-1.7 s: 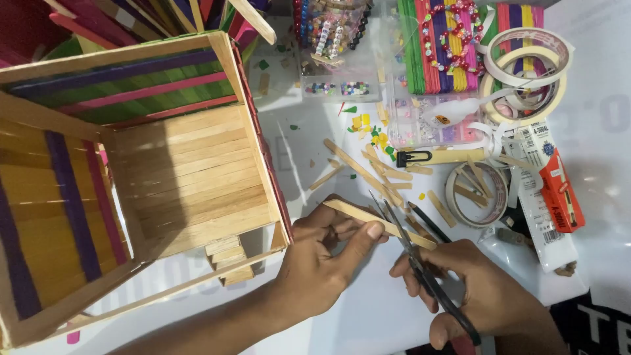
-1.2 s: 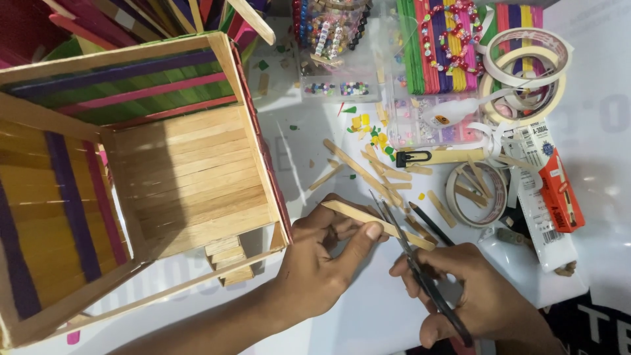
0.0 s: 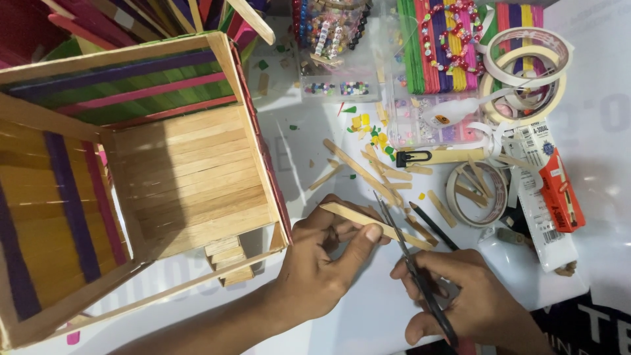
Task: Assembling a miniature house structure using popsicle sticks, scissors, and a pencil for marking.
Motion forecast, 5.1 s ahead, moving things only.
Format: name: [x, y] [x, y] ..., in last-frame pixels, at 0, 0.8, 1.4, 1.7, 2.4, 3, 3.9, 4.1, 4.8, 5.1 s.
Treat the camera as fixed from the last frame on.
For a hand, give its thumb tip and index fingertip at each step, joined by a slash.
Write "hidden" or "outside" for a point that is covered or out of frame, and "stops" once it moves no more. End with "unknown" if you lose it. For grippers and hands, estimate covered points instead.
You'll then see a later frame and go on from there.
black scissors with red-lined handles: [412, 266] [423, 260] [401, 260] stops
black pencil: [434, 227] [434, 227] [417, 224] [406, 194] stops
plain popsicle stick with angled end: [359, 218] [347, 241] [406, 281] [404, 243] [383, 215] [378, 230] [376, 230] [375, 231] [379, 211] [379, 210]
short plain popsicle stick piece: [479, 178] [479, 178] [479, 178] [479, 178] [479, 178] [479, 178] [479, 178] [495, 179] [394, 212] [392, 212]
left hand: [373, 230]/[378, 234] [373, 248]/[365, 248] [406, 296]/[392, 286] [402, 267]/[390, 254] [386, 238]/[377, 232] [383, 233]/[373, 231] [382, 233]/[382, 237] [379, 232]/[373, 210] [362, 219]/[368, 213] [360, 215]/[367, 204]
right hand: [397, 340]/[400, 280] [459, 308]/[435, 246] [396, 213]/[391, 206] [493, 203]/[479, 193] [399, 219]/[400, 193] [504, 190]/[497, 178] [505, 176]/[510, 172] [513, 204]/[538, 166] [401, 218]/[418, 216] [409, 216]/[411, 214]

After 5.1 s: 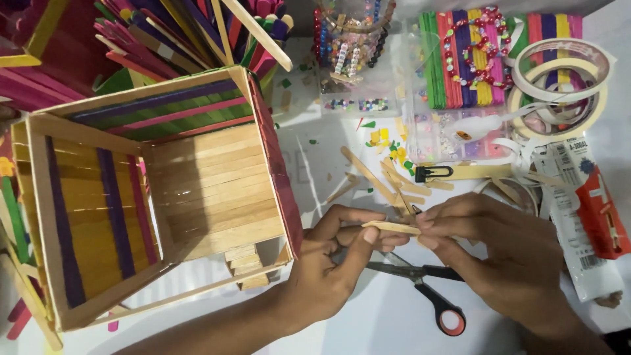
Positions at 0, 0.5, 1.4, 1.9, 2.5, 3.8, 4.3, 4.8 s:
plain popsicle stick with angled end: [391, 228] [388, 227] [394, 239] [395, 240] [395, 242] [412, 247] [413, 252] [402, 234]
short plain popsicle stick piece: [405, 230] [396, 227] [400, 240] [401, 241] [401, 243] [426, 239] [435, 236] [408, 234]
left hand: [372, 232]/[381, 221] [379, 239]/[384, 209] [378, 240]/[396, 228] [383, 243]/[397, 231] [378, 246]/[382, 234] [381, 237]/[387, 223] [386, 239]/[391, 226] [388, 240]/[388, 232]
right hand: [422, 235]/[424, 233] [412, 228]/[412, 232] [423, 243]/[414, 239] [416, 248]/[414, 241] [416, 252]/[412, 241] [438, 232]/[437, 234] [431, 276]/[447, 250] [412, 233]/[417, 231]

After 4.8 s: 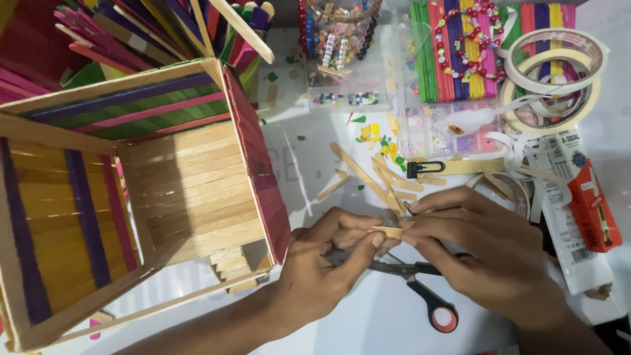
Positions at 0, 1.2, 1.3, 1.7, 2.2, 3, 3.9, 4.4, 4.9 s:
black pencil: [410, 209] [410, 209] [410, 209] [410, 209] [410, 209] [410, 209] [410, 209] [442, 246] hidden
plain popsicle stick with angled end: [392, 233] [388, 237] [387, 238] [386, 241] [408, 233] [405, 238] [409, 239] [408, 295] [381, 290]
short plain popsicle stick piece: [399, 233] [393, 236] [392, 237] [390, 241] [418, 234] [412, 238] [417, 239] [413, 297] [386, 290]
left hand: [378, 239]/[378, 230] [382, 248]/[378, 233] [384, 250]/[379, 235] [385, 252]/[378, 231] [377, 243]/[368, 244] [373, 249]/[386, 238] [378, 250]/[383, 242] [381, 305]/[395, 293] [347, 302]/[355, 294]
right hand: [403, 231]/[408, 230] [408, 233]/[401, 234] [404, 234]/[399, 233] [404, 243]/[396, 239] [411, 245]/[419, 215] [432, 237]/[433, 239] [442, 243]/[436, 240] [436, 250]/[435, 231] [447, 279]/[446, 253]

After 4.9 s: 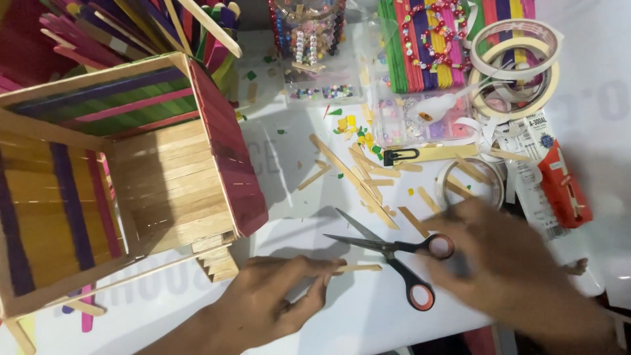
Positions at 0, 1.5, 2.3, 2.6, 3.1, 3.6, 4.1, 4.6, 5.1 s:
black pencil: hidden [358, 212] [360, 228] [357, 220] [349, 220] [342, 215] [337, 217] [339, 225] [341, 233]
pale yellow utility knife: [430, 154] [425, 159] [551, 243] [511, 221] [475, 168] [462, 150] [474, 159] [436, 215] [423, 232]
plain popsicle stick with angled end: [358, 268] [377, 265] stops
short plain popsicle stick piece: [362, 268] [381, 266] stops
left hand: [323, 278]/[329, 270] [355, 205]/[387, 205] [367, 225]/[387, 215] [356, 215]/[380, 205] [343, 202]/[374, 201] [333, 195]/[365, 184] [338, 192]/[354, 184] [345, 203]/[355, 193] [360, 223]/[359, 222]
right hand: [424, 259]/[423, 234] [419, 163]/[411, 154] [532, 240]/[541, 234] [536, 252]/[538, 220] [474, 218]/[486, 190] [433, 191]/[426, 189] [444, 184]/[450, 214] [441, 212]/[420, 188] [420, 214]/[405, 206]

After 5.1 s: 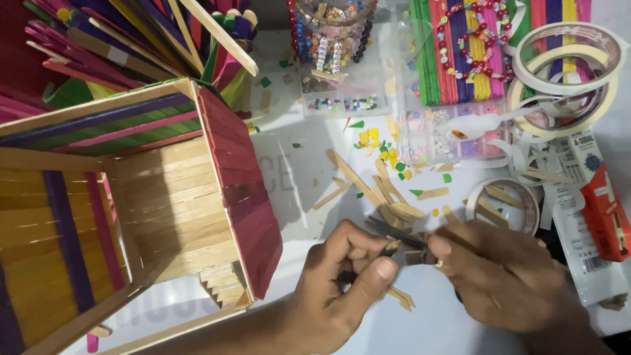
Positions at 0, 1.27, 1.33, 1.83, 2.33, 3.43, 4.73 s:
black pencil: [362, 270] [364, 276] [366, 277] [367, 278] [369, 289] [366, 287] [376, 287]
pale yellow utility knife: [449, 262] [479, 268] [475, 273] [461, 268] [481, 251] [478, 247] [464, 272]
left hand: [386, 265]/[383, 259] [386, 273]/[385, 271] [385, 273]/[385, 270] [389, 274]/[392, 277] [388, 287]/[390, 289] [384, 281]/[385, 293] [379, 267]/[400, 287]
right hand: [451, 250]/[436, 244] [469, 280]/[448, 264] [469, 275]/[442, 265] [462, 258]/[418, 264] [502, 227]/[474, 238] [499, 232]/[474, 225] [461, 273]/[422, 268]

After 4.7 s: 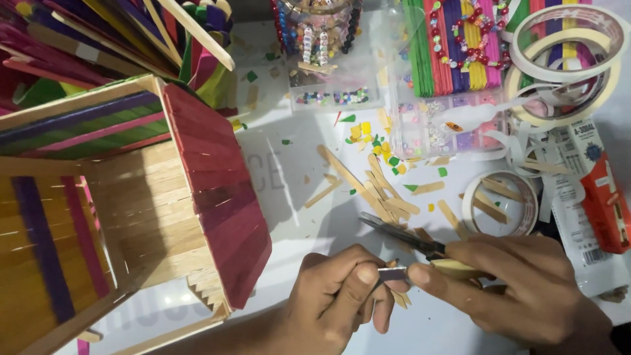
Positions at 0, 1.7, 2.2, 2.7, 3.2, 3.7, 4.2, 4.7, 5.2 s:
black pencil: [369, 286] [366, 287] [364, 289] [366, 286] [366, 288] [368, 287] [369, 287] [343, 273] [365, 276]
pale yellow utility knife: [459, 268] [468, 264] [458, 276] [476, 262] [454, 269] [467, 269] [468, 256] [521, 215] [456, 255]
left hand: [371, 265]/[394, 285] [368, 271]/[384, 286] [370, 270]/[375, 290] [359, 263]/[383, 275] [375, 279]/[377, 282] [370, 275]/[380, 282] [371, 272]/[381, 288] [334, 239]/[362, 256] [359, 261]/[366, 260]
right hand: [457, 269]/[416, 265] [461, 285]/[431, 261] [453, 301]/[417, 275] [478, 292]/[443, 264] [448, 272]/[410, 268] [465, 294]/[430, 272] [455, 255]/[444, 241] [513, 224]/[516, 215] [457, 246]/[416, 252]

